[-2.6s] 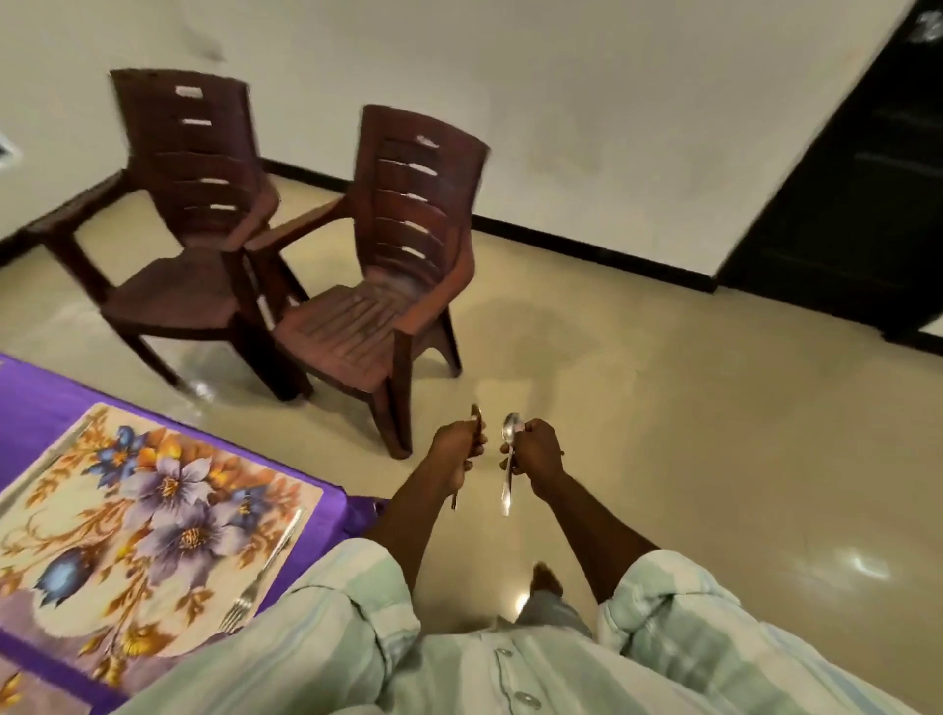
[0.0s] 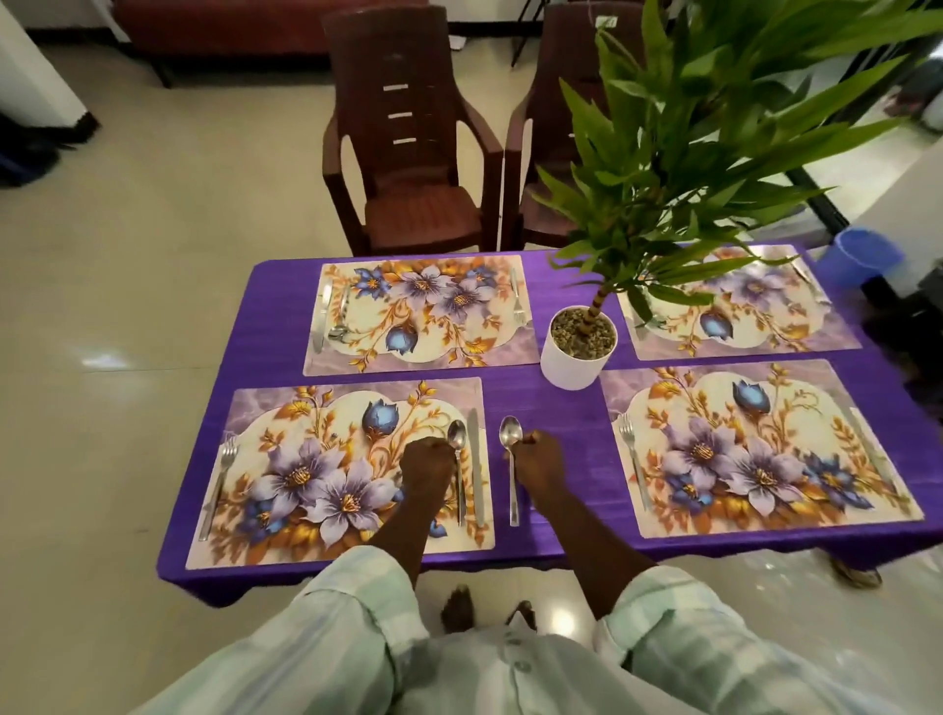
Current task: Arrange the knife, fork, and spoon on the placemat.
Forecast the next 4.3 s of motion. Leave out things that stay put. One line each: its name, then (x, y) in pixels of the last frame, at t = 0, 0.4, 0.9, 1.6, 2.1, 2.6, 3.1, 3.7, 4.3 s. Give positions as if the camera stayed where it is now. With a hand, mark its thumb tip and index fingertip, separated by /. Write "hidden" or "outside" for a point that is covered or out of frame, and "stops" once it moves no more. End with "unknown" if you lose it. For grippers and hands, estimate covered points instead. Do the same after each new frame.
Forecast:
steel spoon: (511, 464) (507, 465) (515, 468) (515, 470) (537, 463) (690, 466) (823, 456) (842, 432) (851, 437)
left hand: (446, 453)/(456, 446) (445, 446)/(449, 447) (442, 441)/(439, 443) (447, 445)/(447, 442) (485, 414)/(487, 412) (675, 431)/(674, 450) (793, 426)/(793, 430) (808, 407)/(810, 415) (813, 410)/(809, 420)
right hand: (513, 446)/(511, 446) (506, 445)/(505, 447) (513, 449)/(513, 447) (517, 452)/(516, 448) (539, 441)/(537, 445) (696, 440)/(674, 448) (858, 432)/(842, 448) (881, 409)/(876, 422) (904, 396)/(912, 411)

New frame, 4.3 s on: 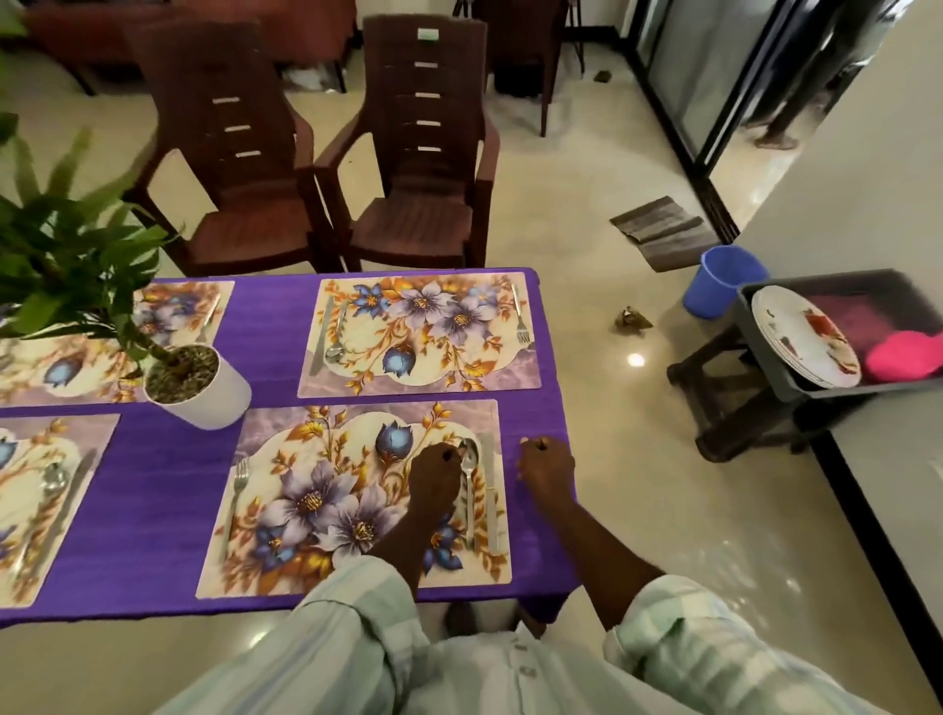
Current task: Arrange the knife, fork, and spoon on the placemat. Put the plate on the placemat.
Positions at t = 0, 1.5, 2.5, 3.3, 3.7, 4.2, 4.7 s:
steel spoon: (469, 486) (467, 486) (473, 451) stops
left hand: (451, 455)/(453, 464) (450, 443)/(447, 448) (764, 422)/(757, 412) (753, 304)/(751, 299) (773, 281)/(766, 282) (777, 288)/(756, 290) (773, 288)/(753, 297)
right hand: (527, 443)/(522, 461) (546, 450)/(540, 465) (807, 446)/(804, 453) (801, 333)/(793, 334) (835, 327)/(826, 331) (849, 354)/(866, 368) (853, 354)/(844, 362)

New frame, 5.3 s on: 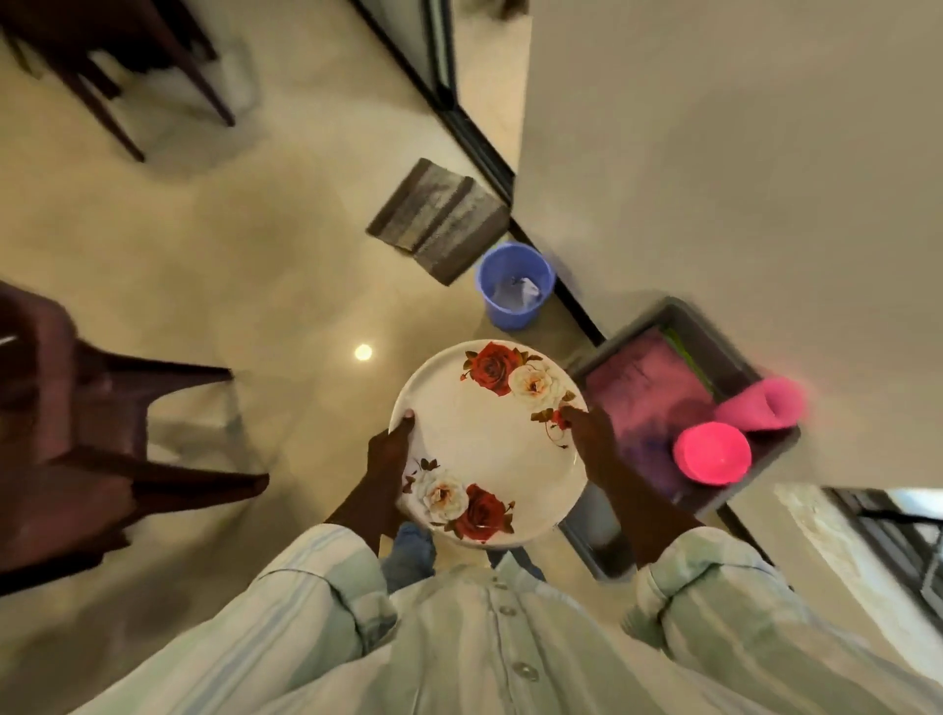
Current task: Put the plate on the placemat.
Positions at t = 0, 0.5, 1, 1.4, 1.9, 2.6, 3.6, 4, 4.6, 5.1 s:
white plate with roses: (489, 441) (246, 459) (33, 569) outside outside outside outside outside outside outside
left hand: (413, 412)/(410, 433) (149, 495)/(190, 512) outside outside outside outside outside outside outside outside
right hand: (560, 417)/(559, 418) (277, 386)/(290, 389) (16, 482)/(25, 483) outside outside outside outside outside outside outside

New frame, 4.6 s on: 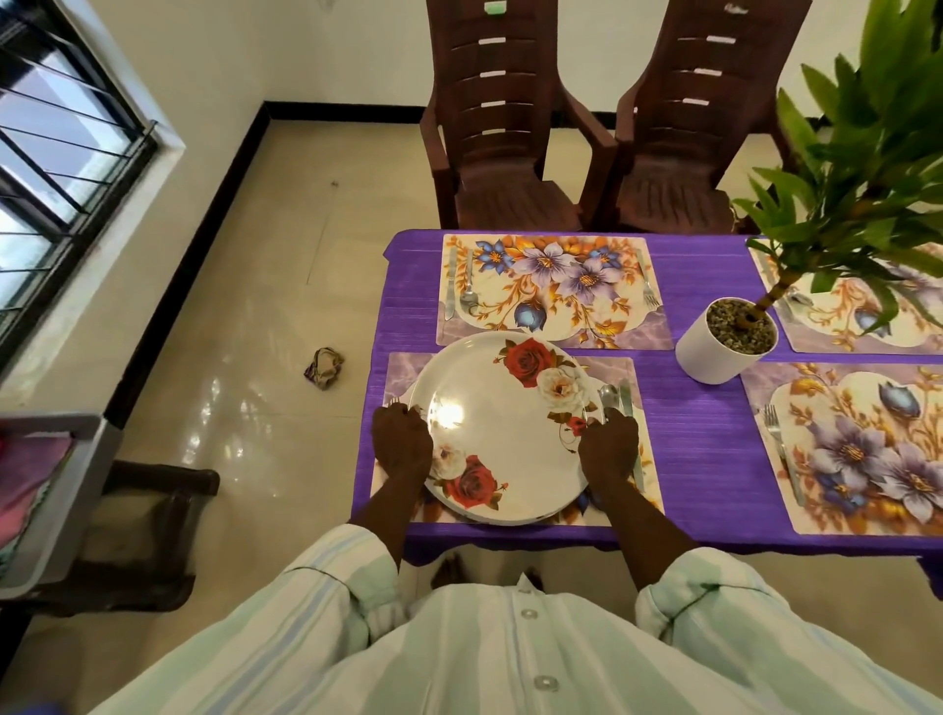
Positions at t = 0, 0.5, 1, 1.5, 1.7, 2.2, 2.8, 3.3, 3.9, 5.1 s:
white plate with roses: (504, 426) (505, 425) (504, 420) (568, 412) (634, 436) (846, 476) (853, 444) stops
left hand: (411, 407)/(405, 414) (411, 407)/(403, 413) (412, 389)/(402, 392) (475, 366)/(484, 365) (554, 379)/(562, 384) (795, 411)/(779, 417) (811, 393)/(800, 402) (830, 445)/(812, 432) (826, 448)/(818, 442) (832, 440)/(814, 443)
right hand: (593, 423)/(602, 419) (591, 422)/(605, 415) (594, 420)/(613, 402) (681, 418)/(666, 418) (769, 453)/(757, 451) outside outside outside outside outside

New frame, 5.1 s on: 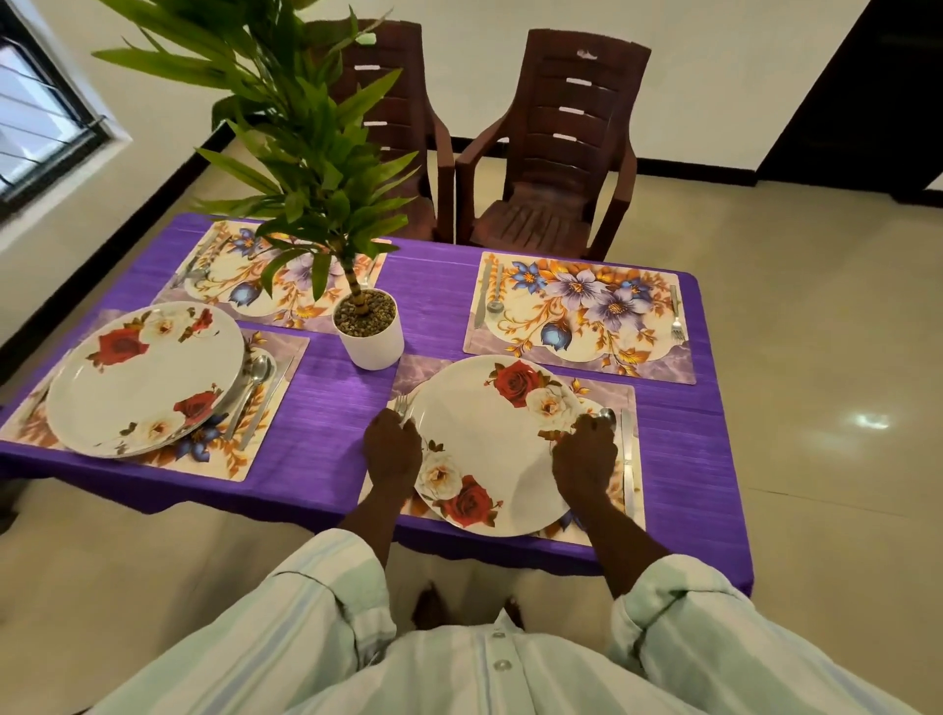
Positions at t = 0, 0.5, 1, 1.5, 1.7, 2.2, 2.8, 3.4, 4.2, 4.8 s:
white plate with roses: (146, 379) (146, 379) (146, 379) (146, 379) (146, 379) (160, 379) (154, 377) (153, 379) (150, 374) (105, 361)
left hand: (408, 421)/(400, 423) (337, 434)/(341, 440) (72, 439)/(77, 441) (41, 373)/(41, 375) (59, 363)/(58, 369) (59, 361)/(58, 368) (66, 362)/(56, 367) (62, 366)/(56, 371) (73, 342)/(65, 360) (22, 331)/(28, 344)
right hand: (560, 438)/(582, 421) (414, 430)/(410, 423) (184, 423)/(180, 416) (162, 382)/(165, 374) (164, 381)/(163, 376) (155, 396)/(167, 380) (123, 397)/(158, 361) (119, 398)/(156, 362) (117, 392)/(154, 355) (119, 339)/(153, 323)

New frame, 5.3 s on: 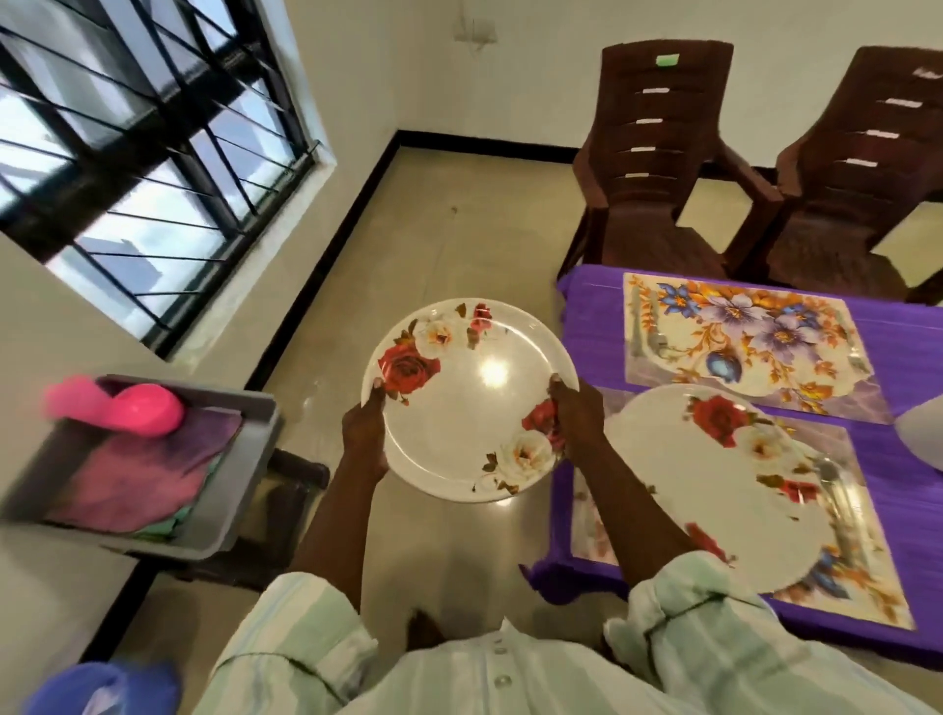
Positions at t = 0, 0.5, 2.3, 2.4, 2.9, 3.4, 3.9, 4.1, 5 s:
white plate with roses: (470, 400) (417, 338) (706, 281) (713, 287) (734, 326) (757, 320) (753, 328) stops
left hand: (390, 384)/(397, 395) (330, 310)/(350, 336) (770, 221)/(742, 247) (777, 230)/(750, 246) (836, 306)/(818, 321) (853, 331)/(856, 345) (846, 344)/(848, 358) (844, 346)/(845, 357) (848, 344)/(854, 355)
right hand: (553, 380)/(548, 387) (489, 319)/(485, 328) (718, 291)/(714, 300) (717, 299)/(708, 319) (690, 332)/(689, 336) (684, 304)/(683, 309) (683, 308)/(686, 306) (677, 312)/(677, 315) (677, 319)/(665, 326)

